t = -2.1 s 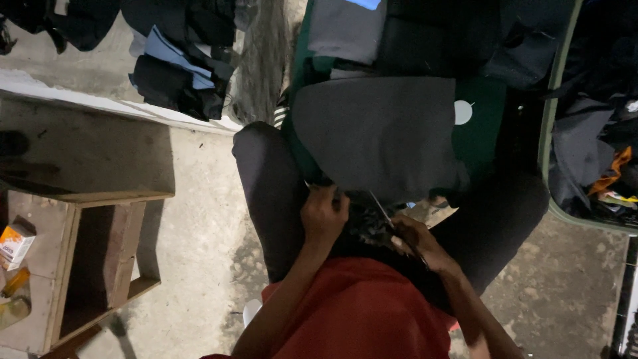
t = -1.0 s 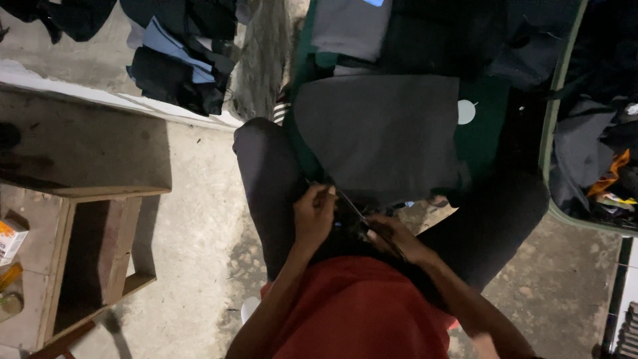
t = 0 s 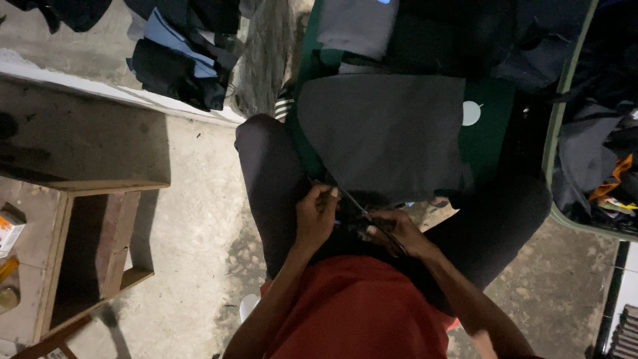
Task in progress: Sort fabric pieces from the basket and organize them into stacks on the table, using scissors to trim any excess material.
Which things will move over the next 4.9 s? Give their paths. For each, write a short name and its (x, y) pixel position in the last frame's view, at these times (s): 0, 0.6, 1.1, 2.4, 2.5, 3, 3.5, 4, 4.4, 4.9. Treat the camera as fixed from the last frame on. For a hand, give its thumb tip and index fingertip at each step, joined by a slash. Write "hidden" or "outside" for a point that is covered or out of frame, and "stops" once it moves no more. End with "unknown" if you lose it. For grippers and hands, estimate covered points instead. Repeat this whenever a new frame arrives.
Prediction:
black-handled scissors: (367, 215) (368, 214) (377, 220) (490, 138) stops
dark gray fabric piece: (387, 135) (388, 134) (386, 135) (386, 135) (386, 135) (382, 132) (475, 81) (430, 232) (399, 248) (395, 276)
left hand: (335, 190)/(336, 192) (336, 190)/(339, 192) (334, 199)/(334, 201) (433, 191)/(438, 179) (430, 190)/(437, 178) (444, 168)/(444, 159) (467, 49)/(492, 25) (340, 214)/(336, 200) (320, 235)/(347, 226) (334, 258)/(339, 254)
right hand: (366, 229)/(361, 219) (362, 231)/(360, 220) (373, 235)/(371, 220) (472, 150)/(490, 150) (463, 151)/(478, 152) (433, 185)/(461, 138) (465, 113)/(478, 126) (527, 250)/(531, 241) (472, 267)/(463, 255) (471, 307)/(455, 298)

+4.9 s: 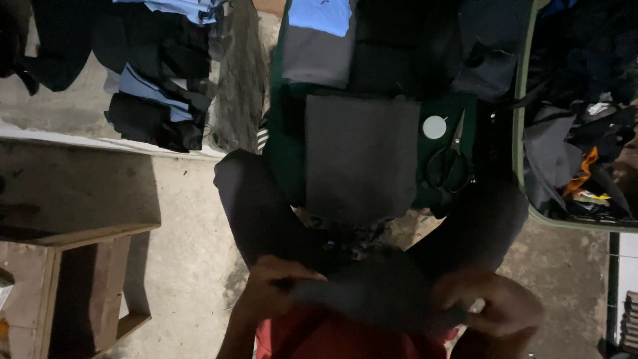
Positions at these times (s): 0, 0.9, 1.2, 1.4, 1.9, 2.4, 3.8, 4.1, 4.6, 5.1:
dark gray fabric piece: (377, 294) (367, 169) (372, 202) (370, 239) (367, 165) (366, 161) (410, 159) stops
dark gray fabric piece: (549, 152) (549, 152) (549, 152) (549, 152) (549, 152) (549, 152) (549, 152) (550, 146) (591, 161) outside
left hand: (317, 282)/(321, 278) (316, 128)/(319, 136) (308, 196)/(305, 206) (304, 228)/(293, 230) (312, 107)/(312, 122) (313, 106)/(311, 109) (378, 161)/(362, 123) (380, 160)/(361, 122) (400, 179)/(384, 142) (484, 209)/(480, 146)
right hand: (453, 317)/(437, 310) (422, 130)/(421, 137) (432, 198)/(439, 209) (451, 237)/(451, 234) (415, 115)/(418, 122) (418, 110)/(415, 117) (430, 149)/(442, 140) (519, 168)/(537, 166) outside outside

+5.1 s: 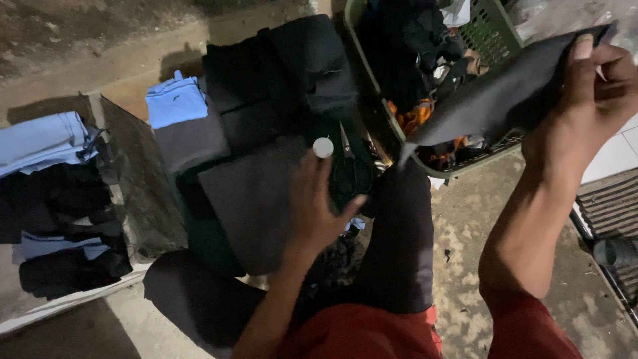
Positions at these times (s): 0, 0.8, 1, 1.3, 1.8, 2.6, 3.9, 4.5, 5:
dark gray fabric piece: (503, 95) (327, 203) (316, 222) (344, 191) (348, 201) (381, 191) (288, 172) (307, 181) (225, 125)
dark gray fabric piece: hidden hidden hidden hidden hidden hidden (487, 117) (466, 123) (466, 123)
left hand: (362, 201)/(329, 155) (336, 115)/(324, 159) (343, 137)/(320, 176) (350, 163)/(364, 160) (357, 181)/(372, 153) (380, 153)/(387, 182) (243, 98)/(260, 133) (245, 104)/(274, 120) (88, 98)/(131, 128)
right hand: (587, 43)/(578, 74) (441, 89)/(449, 61) (393, 124)/(387, 106) (378, 143)/(382, 117) (377, 154)/(389, 145) (394, 175)/(401, 167) (589, 42)/(591, 53) (356, 174)/(336, 141) (342, 69)/(362, 79)

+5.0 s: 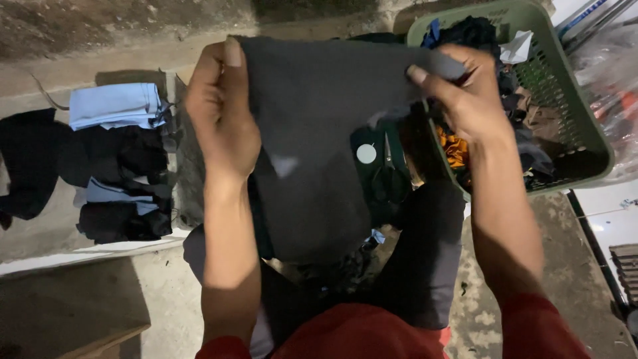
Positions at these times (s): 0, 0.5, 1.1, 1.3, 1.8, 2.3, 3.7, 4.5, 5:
black-handled scissors: (388, 165) (388, 165) (388, 165) (388, 165) (385, 160) (397, 166) (360, 214) stops
dark gray fabric piece: (319, 100) (310, 142) (301, 188) (291, 181) (294, 185) stops
left hand: (233, 56)/(248, 88) (184, 134)/(206, 151) (239, 170)/(230, 166) (315, 177)/(313, 169) (355, 200)/(354, 177) (351, 196)/(350, 181) (344, 187)/(347, 179) stops
right hand: (412, 76)/(429, 87) (382, 83)/(387, 92) (342, 138)/(347, 131) (374, 163)/(383, 162) (380, 179)/(397, 160) (393, 173)/(403, 159) (349, 233)/(359, 218) (354, 227)/(355, 216) (364, 216)/(356, 210)

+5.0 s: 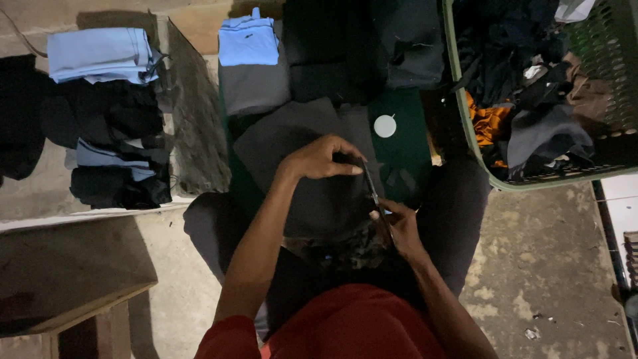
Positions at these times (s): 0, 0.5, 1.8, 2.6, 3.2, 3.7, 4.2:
black-handled scissors: (376, 198) (377, 199) (401, 200) (407, 130) stops
dark gray fabric piece: (305, 167) (306, 167) (305, 168) (295, 176) (281, 216) (266, 207) (256, 200)
left hand: (364, 173)/(368, 166) (366, 174)/(366, 163) (360, 173)/(364, 164) (273, 196)/(276, 188) (228, 199)/(217, 195) (225, 183)/(221, 174) (200, 185)/(193, 177)
right hand: (380, 203)/(371, 195) (366, 212)/(368, 196) (386, 188)/(393, 187) (399, 158)/(416, 153) (389, 203)/(386, 196) (384, 210)/(380, 198) (402, 194)/(403, 189)

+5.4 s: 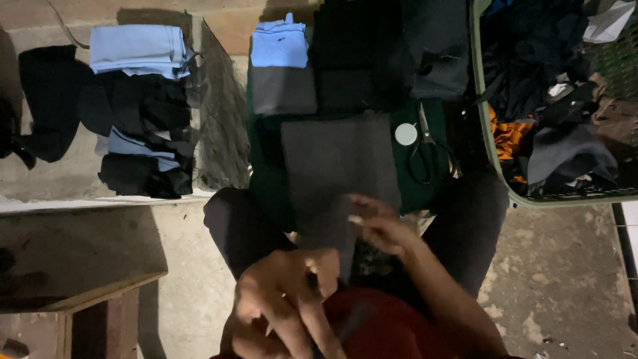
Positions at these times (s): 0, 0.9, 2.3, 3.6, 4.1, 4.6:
dark gray fabric piece: (327, 244) (388, 299) (365, 191) (366, 294) (346, 192) (339, 174)
left hand: (285, 345)/outside (369, 316)/(371, 306) (299, 216)/(279, 238) (273, 317)/(281, 311) (280, 138)/(284, 151) (285, 134)/(283, 136)
right hand: (358, 221)/(346, 197) (406, 338)/(423, 320) (433, 153)/(431, 142) (506, 288)/(500, 264) (375, 129)/(375, 122) (380, 128)/(384, 122)

